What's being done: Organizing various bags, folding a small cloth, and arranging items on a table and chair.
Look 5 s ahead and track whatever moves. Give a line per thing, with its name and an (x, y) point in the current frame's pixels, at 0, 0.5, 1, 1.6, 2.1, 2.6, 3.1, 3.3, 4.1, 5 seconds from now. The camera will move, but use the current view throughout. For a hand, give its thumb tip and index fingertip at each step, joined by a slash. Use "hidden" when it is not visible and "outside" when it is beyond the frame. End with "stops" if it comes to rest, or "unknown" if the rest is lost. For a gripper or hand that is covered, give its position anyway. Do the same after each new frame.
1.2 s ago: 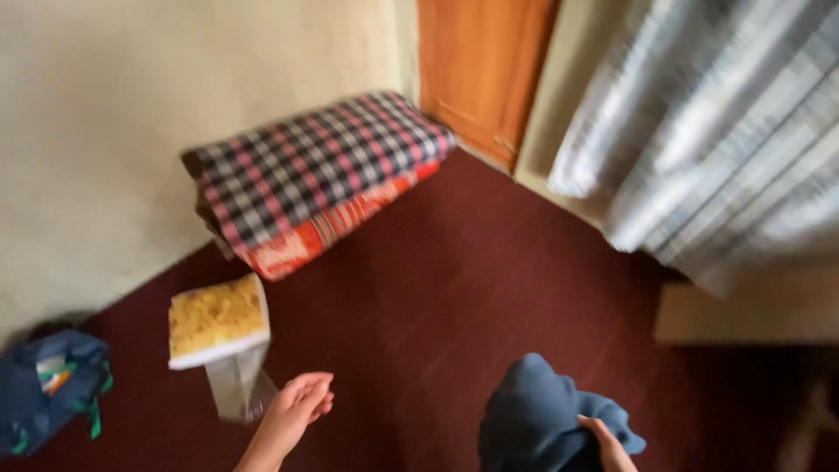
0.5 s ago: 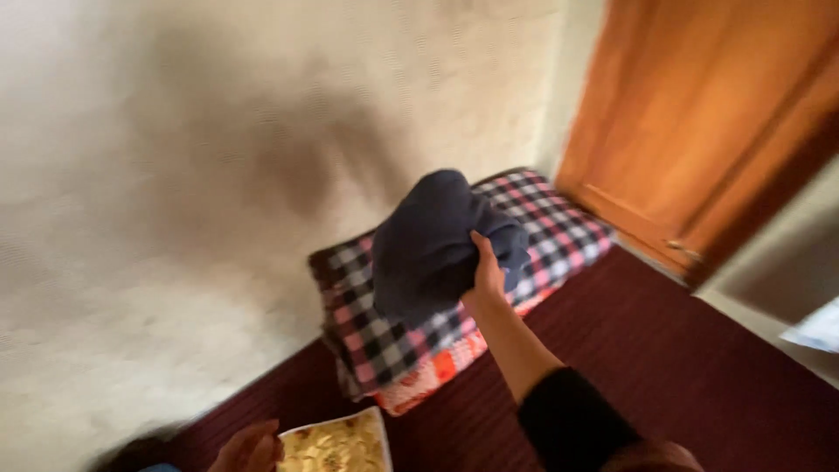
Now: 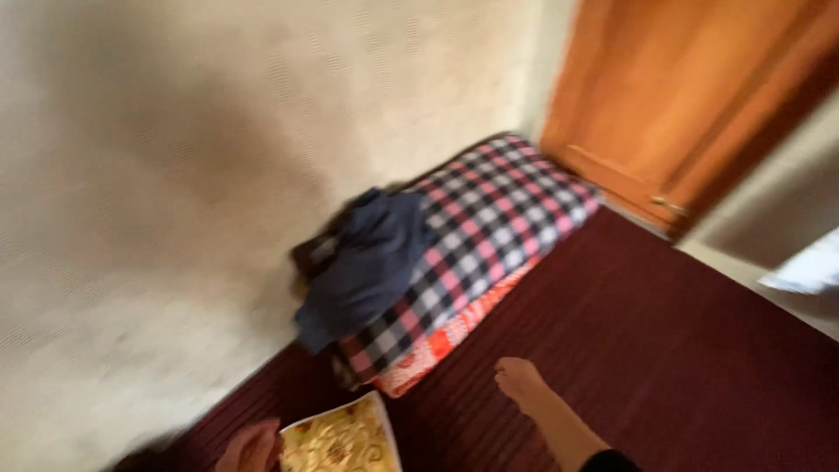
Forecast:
left hand: (271, 431)/(275, 423) (757, 421)/(753, 417) unknown
right hand: (500, 376)/(491, 373) outside unknown

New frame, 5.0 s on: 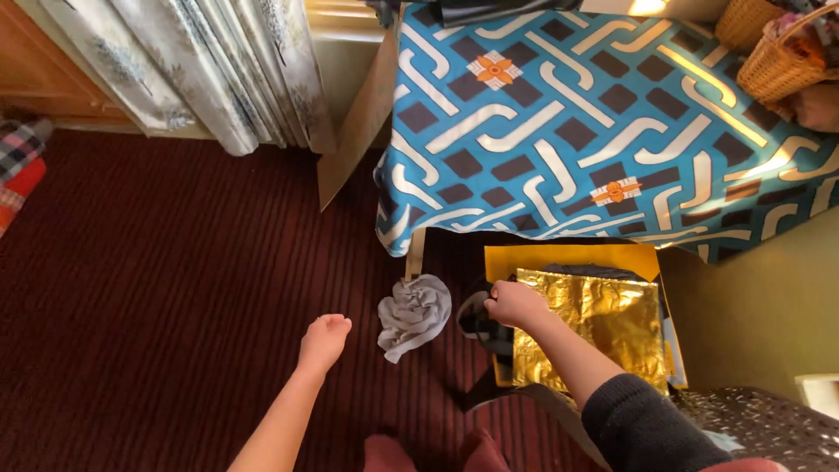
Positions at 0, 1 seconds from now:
left hand: (351, 321)/(340, 321) (336, 385)/(339, 384)
right hand: (485, 303)/(495, 299) (412, 344)/(395, 318)

